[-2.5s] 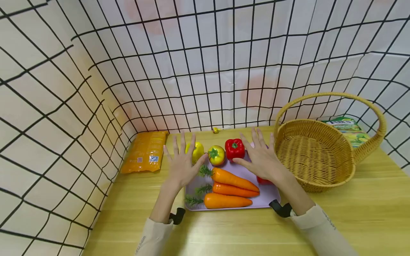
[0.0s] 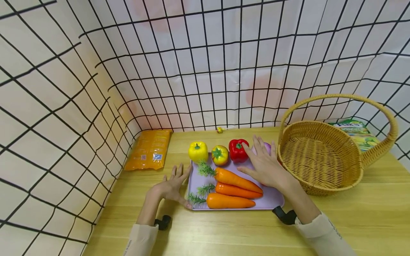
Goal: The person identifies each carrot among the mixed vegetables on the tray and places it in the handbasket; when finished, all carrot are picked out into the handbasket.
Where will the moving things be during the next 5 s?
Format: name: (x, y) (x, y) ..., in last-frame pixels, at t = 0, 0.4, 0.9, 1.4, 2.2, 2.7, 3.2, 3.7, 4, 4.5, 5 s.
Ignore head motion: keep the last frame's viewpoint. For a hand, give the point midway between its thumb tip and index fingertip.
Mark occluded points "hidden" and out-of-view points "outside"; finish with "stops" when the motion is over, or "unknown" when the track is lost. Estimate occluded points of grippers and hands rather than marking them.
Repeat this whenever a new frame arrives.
orange carrot with green top: (236, 181) (236, 181) (229, 177) (229, 177) (229, 177) (235, 175) (260, 157) (305, 146) (323, 144) (326, 138) hidden

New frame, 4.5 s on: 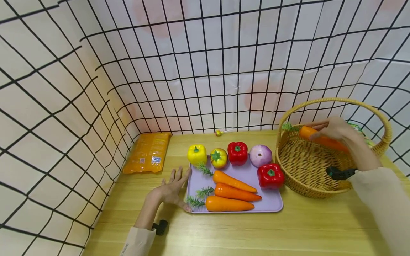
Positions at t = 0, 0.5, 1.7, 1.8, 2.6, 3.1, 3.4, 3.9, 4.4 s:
orange carrot with green top: (323, 140) hidden (315, 149) stops
orange carrot with green top: (233, 182) (233, 182) (233, 182) (233, 182) (233, 182) (233, 182) (233, 182) (233, 182) (224, 178)

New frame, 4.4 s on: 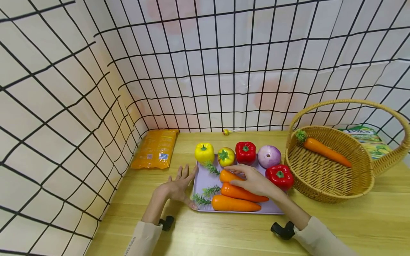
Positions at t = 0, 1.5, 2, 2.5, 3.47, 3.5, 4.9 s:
orange carrot with green top: (232, 178) (233, 178) (236, 178) (255, 160) (320, 155) (321, 155) (325, 156)
right hand: (230, 175) (231, 176) (230, 171) (246, 152) (304, 146) (305, 146) (313, 147)

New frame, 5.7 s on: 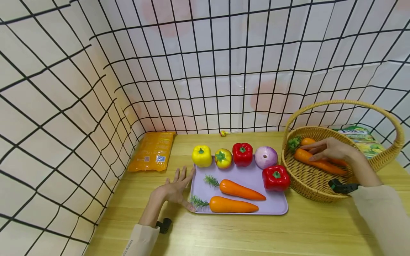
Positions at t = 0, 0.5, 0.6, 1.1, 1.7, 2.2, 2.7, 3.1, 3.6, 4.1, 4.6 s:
right hand: (308, 154) (307, 154) (307, 154) (308, 154) (308, 143) (280, 157) (238, 178) (229, 184) stops

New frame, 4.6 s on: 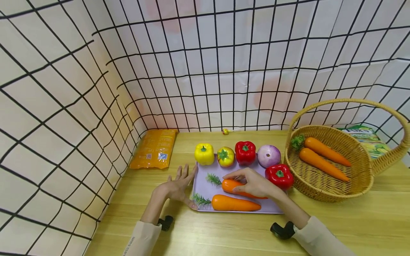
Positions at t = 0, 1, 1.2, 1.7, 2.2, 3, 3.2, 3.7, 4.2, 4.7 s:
dark orange carrot with green top: (241, 190) (252, 176) (265, 166) (312, 155) (337, 154) (348, 142) (343, 143) (330, 153) (325, 157) (323, 162)
right hand: (230, 184) (239, 168) (253, 160) (299, 147) (319, 145) (330, 127) (324, 130) (314, 144) (310, 149) (307, 154)

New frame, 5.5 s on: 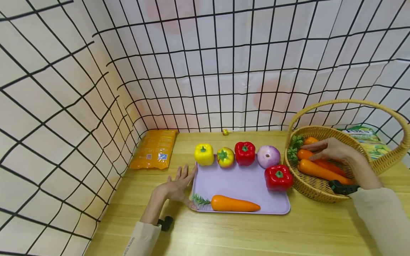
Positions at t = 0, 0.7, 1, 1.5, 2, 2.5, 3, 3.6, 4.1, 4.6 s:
right hand: (307, 153) (307, 153) (307, 145) (299, 155) (258, 177) (227, 190) (221, 197) (221, 201) (221, 201) (225, 193)

